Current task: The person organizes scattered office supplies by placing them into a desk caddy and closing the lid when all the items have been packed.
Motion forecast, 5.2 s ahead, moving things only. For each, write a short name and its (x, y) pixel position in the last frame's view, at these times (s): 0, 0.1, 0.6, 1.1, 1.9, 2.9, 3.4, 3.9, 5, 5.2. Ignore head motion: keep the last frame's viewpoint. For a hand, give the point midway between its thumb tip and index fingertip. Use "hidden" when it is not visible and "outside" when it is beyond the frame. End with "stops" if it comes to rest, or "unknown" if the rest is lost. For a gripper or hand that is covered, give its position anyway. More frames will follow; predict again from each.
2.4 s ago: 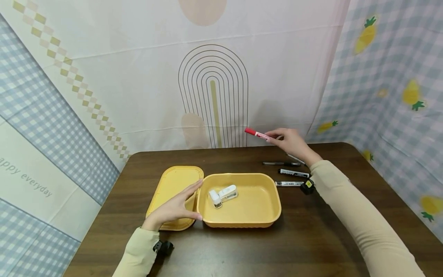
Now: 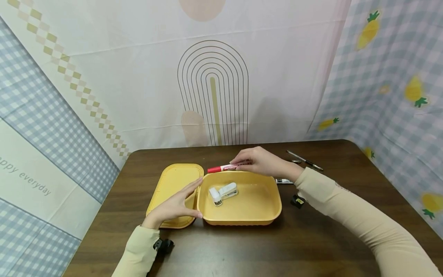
red-capped white marker: (226, 167) (226, 170) (222, 179) (219, 192) (221, 205) (227, 210) (227, 210) (229, 211) stops
right hand: (235, 168) (234, 170) (230, 178) (227, 189) (229, 202) (235, 208) stops

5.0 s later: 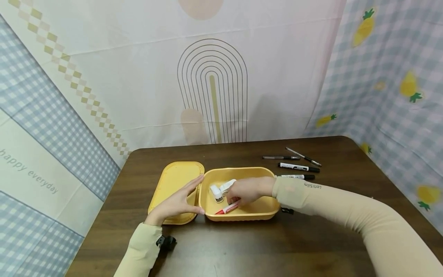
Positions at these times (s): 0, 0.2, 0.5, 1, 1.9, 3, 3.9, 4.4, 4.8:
right hand: (237, 205) (237, 205) (237, 206) (237, 205) (233, 175) (281, 134) (306, 156) stops

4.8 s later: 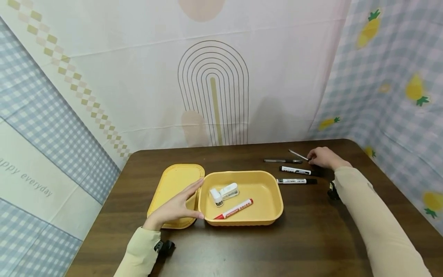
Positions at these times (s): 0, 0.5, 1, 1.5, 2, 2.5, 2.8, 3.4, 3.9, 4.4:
clear pen with black cap: (305, 158) (306, 158) (306, 156) (306, 143) (303, 132) (297, 130) (288, 128) (269, 131) (254, 139) (248, 145)
right hand: (309, 160) (311, 159) (311, 157) (311, 146) (309, 135) (303, 133) (294, 131) (276, 134) (263, 141) (256, 147)

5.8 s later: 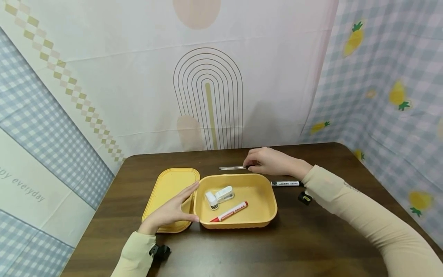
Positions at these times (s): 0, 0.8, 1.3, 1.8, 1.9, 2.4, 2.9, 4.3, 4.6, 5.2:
clear pen with black cap: (240, 168) (238, 179) (235, 189) (237, 198) (237, 199) (237, 203) (237, 204) (238, 198) stops
right hand: (248, 168) (246, 179) (244, 188) (244, 198) (245, 198) (246, 200) (246, 200) (242, 184) (241, 177) (246, 161)

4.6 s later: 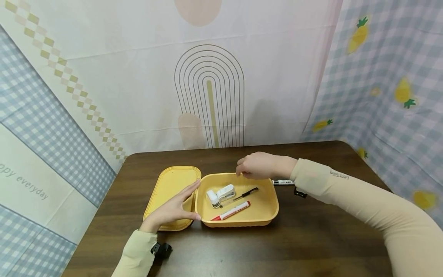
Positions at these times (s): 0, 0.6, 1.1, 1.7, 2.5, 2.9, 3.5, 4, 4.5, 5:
right hand: (242, 176) (247, 160) (252, 155) (261, 158) (280, 151) (288, 147) (291, 148) (290, 150) (291, 153) (289, 157)

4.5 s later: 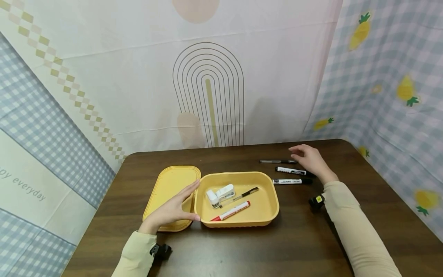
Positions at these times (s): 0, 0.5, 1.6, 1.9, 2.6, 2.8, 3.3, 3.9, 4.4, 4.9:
clear pen with black cap: (278, 162) (278, 162) (278, 161) (278, 162) (277, 160) (278, 160) (280, 155) (280, 142) (283, 134) (281, 131)
right hand: (292, 152) (290, 156) (288, 162) (288, 162) (287, 162) (288, 162) (289, 158) (291, 146) (293, 140) (292, 137)

